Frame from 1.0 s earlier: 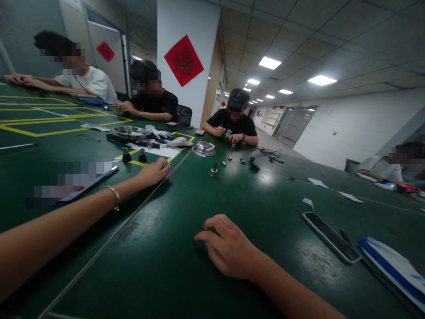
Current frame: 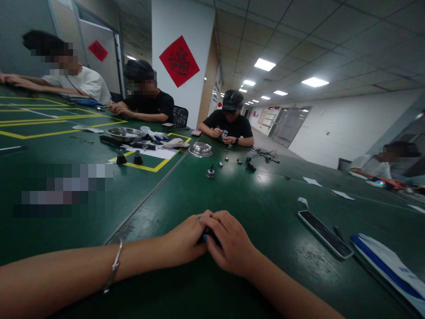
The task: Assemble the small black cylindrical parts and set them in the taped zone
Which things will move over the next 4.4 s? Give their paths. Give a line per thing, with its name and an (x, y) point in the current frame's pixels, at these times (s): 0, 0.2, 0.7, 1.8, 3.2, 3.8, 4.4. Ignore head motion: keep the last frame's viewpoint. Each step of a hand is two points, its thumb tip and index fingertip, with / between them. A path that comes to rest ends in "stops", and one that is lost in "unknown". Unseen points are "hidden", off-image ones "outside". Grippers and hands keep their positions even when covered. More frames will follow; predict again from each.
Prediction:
small black cylindrical part: (205, 234) (210, 227) (205, 232) (206, 237) (204, 228) (206, 231) hidden
left hand: (206, 241)/(216, 232) (208, 242)/(214, 230) (211, 244)/(215, 200) (212, 250)/(226, 226) (214, 238)/(219, 217) (212, 240)/(220, 218) unknown
right hand: (209, 238)/(200, 221) (210, 232)/(204, 214) (210, 230)/(204, 220) (212, 242)/(207, 240) (213, 230)/(212, 229) (207, 233)/(212, 229) (209, 230)/(206, 209)

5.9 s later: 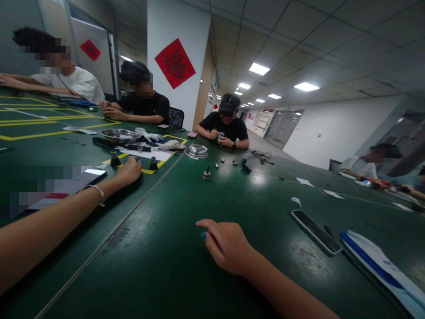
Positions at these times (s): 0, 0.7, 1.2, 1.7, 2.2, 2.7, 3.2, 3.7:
small black cylindrical part: (137, 160) (167, 175) (205, 227) (205, 228) (203, 229) stops
left hand: (143, 161)/(139, 163) (164, 183)/(165, 182) (203, 238)/(209, 227) (204, 233)/(210, 216) (207, 237)/(211, 226) (207, 237)/(211, 233) stops
right hand: (205, 238)/(195, 227) (213, 241)/(202, 238) (206, 237)/(202, 220) (214, 236)/(208, 231) (213, 234)/(206, 230) (207, 235)/(201, 225) (212, 231)/(210, 233) (210, 230)/(211, 236)

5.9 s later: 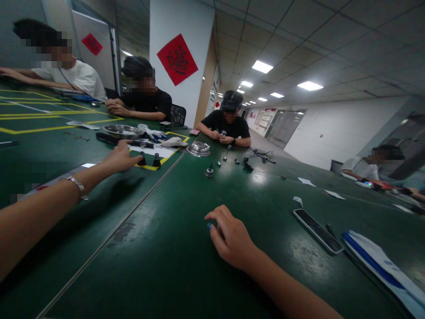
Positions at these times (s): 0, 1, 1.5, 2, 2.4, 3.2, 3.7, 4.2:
small black cylindrical part: hidden (125, 162) (130, 164) (148, 174) (189, 192) (205, 221) (194, 214) (204, 226)
left hand: (143, 156)/(130, 142) (123, 158)/(124, 156) (127, 166)/(130, 164) (151, 172)/(145, 175) (190, 195)/(189, 193) (207, 227)/(211, 225) (193, 225)/(202, 208) (204, 249)/(214, 209)
right hand: (211, 229)/(204, 221) (210, 235)/(201, 229) (210, 237)/(201, 232) (209, 240)/(199, 235) (209, 236)/(199, 223) (212, 224)/(208, 224) (215, 224)/(209, 220) (214, 228)/(209, 222)

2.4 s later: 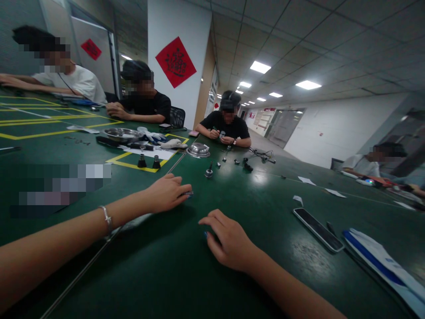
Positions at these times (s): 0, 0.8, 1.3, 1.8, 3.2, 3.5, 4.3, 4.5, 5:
small black cylindrical part: (189, 193) (204, 222) (194, 215) (204, 226) (201, 224) (192, 217) hidden hidden hidden
left hand: (190, 196)/(189, 194) (207, 228)/(210, 225) (193, 226)/(202, 208) (203, 249)/(213, 210) (207, 238)/(217, 220) (189, 232)/(204, 216) unknown
right hand: (208, 237)/(198, 224) (211, 224)/(207, 224) (214, 225)/(208, 221) (213, 229)/(208, 223) (204, 230)/(200, 229) (208, 228)/(205, 209) (210, 239)/(199, 234) (209, 240)/(199, 235) (206, 242)/(197, 239)

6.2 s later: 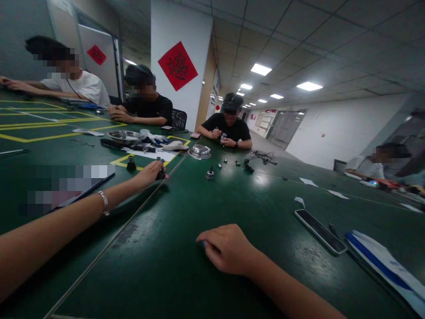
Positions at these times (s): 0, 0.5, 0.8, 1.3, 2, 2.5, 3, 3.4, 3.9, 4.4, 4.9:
small black cylindrical part: (161, 173) (169, 183) (183, 185) (183, 190) (192, 200) (205, 228) (204, 233) (208, 226) (201, 223) stops
left hand: (164, 163)/(165, 170) (176, 175)/(174, 178) (185, 187)/(186, 187) (186, 193)/(187, 187) (197, 212)/(196, 197) (205, 242)/(215, 203) (203, 263)/(220, 208) (202, 227)/(220, 207) (207, 235)/(217, 218) (208, 240)/(213, 230) (210, 238)/(215, 228)
right hand: (206, 247)/(197, 244) (209, 247)/(198, 245) (209, 247)/(198, 245) (209, 248)/(198, 245) (209, 238)/(199, 225) (206, 233)/(202, 217) (197, 247)/(195, 236) (215, 230)/(212, 228) (214, 221)/(220, 230) (208, 227)/(208, 221) (212, 226)/(209, 221)

